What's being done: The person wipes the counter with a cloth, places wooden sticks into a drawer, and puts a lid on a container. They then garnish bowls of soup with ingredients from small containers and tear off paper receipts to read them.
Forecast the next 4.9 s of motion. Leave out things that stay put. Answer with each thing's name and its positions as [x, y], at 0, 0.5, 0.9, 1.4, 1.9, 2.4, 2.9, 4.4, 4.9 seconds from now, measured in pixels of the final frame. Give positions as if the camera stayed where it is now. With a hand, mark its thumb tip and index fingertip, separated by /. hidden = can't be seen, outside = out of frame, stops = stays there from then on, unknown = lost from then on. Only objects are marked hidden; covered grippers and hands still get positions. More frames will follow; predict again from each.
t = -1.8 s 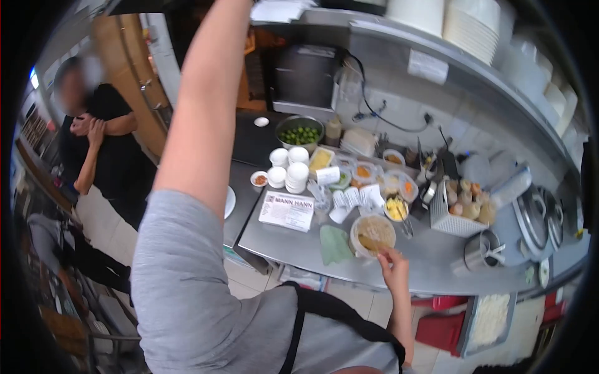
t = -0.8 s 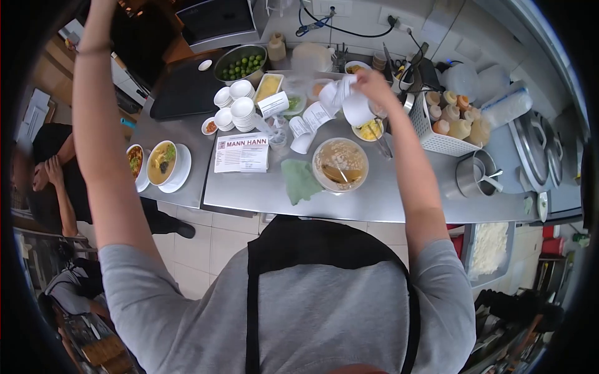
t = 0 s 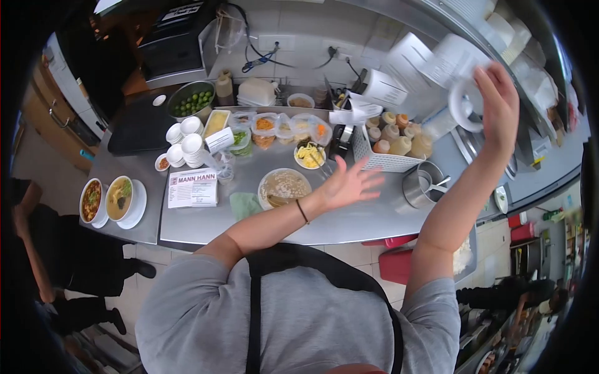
strip / bunch of white order receipts: [412, 67] [417, 175] [393, 203] [389, 196] [409, 167] [396, 118] [365, 152] [315, 108] [294, 76]
single white receipt: hidden hidden hidden hidden hidden hidden [376, 111] [342, 12] [355, 0]
left hand: [344, 155]/[375, 160] [388, 131]/[388, 129] [366, 125]/[367, 125] [358, 134]/[359, 134] [354, 123]/[356, 126] [413, 81]/[405, 48] [348, 53]/[337, 27] [312, 100]/[315, 99] [281, 48]/[290, 47]
right hand: [479, 71]/[479, 63] [447, 178]/[449, 175] [399, 201]/[407, 194] [389, 182]/[398, 178] [431, 134]/[427, 126] [429, 100]/[429, 86] [387, 119]/[386, 113] [350, 5]/[367, 11] [338, 65]/[343, 62]

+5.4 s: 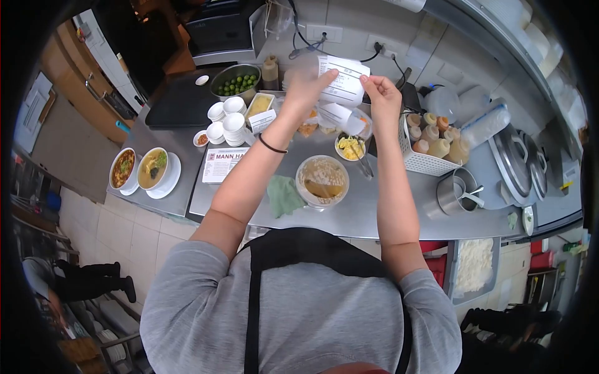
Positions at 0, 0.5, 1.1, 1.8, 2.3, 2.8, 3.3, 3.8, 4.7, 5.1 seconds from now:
strip / bunch of white order receipts: [339, 82] [308, 46] [351, 87] [407, 209] [427, 350] outside hidden hidden hidden hidden
short white receipt: [356, 122] [394, 45] [446, 12] hidden hidden hidden hidden hidden hidden hidden
left hand: [333, 68]/[337, 69] [294, 38]/[300, 34] [341, 77]/[348, 77] [409, 194]/[413, 202] [437, 345]/[433, 347] outside unknown
right hand: [364, 76]/[364, 76] [407, 57]/[421, 58] [464, 38]/[466, 42] [436, 248]/[446, 245] [428, 357]/[423, 358] outside unknown

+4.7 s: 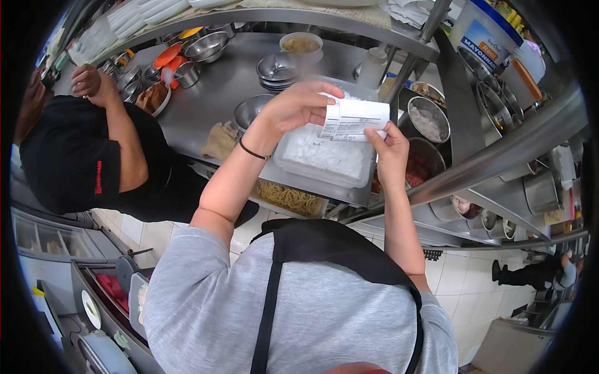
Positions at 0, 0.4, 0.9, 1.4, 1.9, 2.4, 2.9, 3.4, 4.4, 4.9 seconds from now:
strip / bunch of white order receipts: [356, 121] [349, 125] [345, 119] [360, 120] [333, 97] [289, 56] [231, 87] [255, 89] [482, 290] [506, 311]
curled white receipt: hidden hidden hidden hidden [379, 106] outside outside outside [495, 312] [503, 328]
left hand: [333, 97]/[340, 95] [324, 106]/[331, 105] [316, 91]/[322, 89] [341, 117]/[339, 118] [317, 87]/[322, 89] [272, 52]/[277, 56] [215, 83]/[222, 87] [239, 83]/[247, 87] [486, 281]/[484, 283] [512, 306]/[509, 308]
right hand: [367, 127]/[369, 123] [364, 132]/[363, 128] [377, 134]/[374, 125] [378, 124]/[372, 117] [388, 112]/[381, 107] outside unknown

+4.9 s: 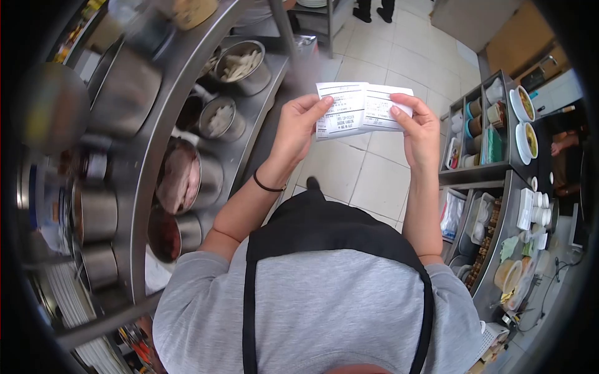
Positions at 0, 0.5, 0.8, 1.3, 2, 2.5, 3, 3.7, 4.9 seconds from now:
strip / bunch of white order receipts: [342, 110] [405, 37] [436, 20] outside outside outside outside outside hidden
curled white receipt: [387, 108] [439, 42] [454, 23] outside outside hidden hidden hidden hidden
left hand: [329, 96]/[338, 98] [398, 19]/[404, 28] [432, 8]/[435, 17] outside outside outside outside outside unknown
right hand: [395, 106]/[393, 94] [442, 43]/[448, 37] [455, 24]/[458, 21] outside outside unknown

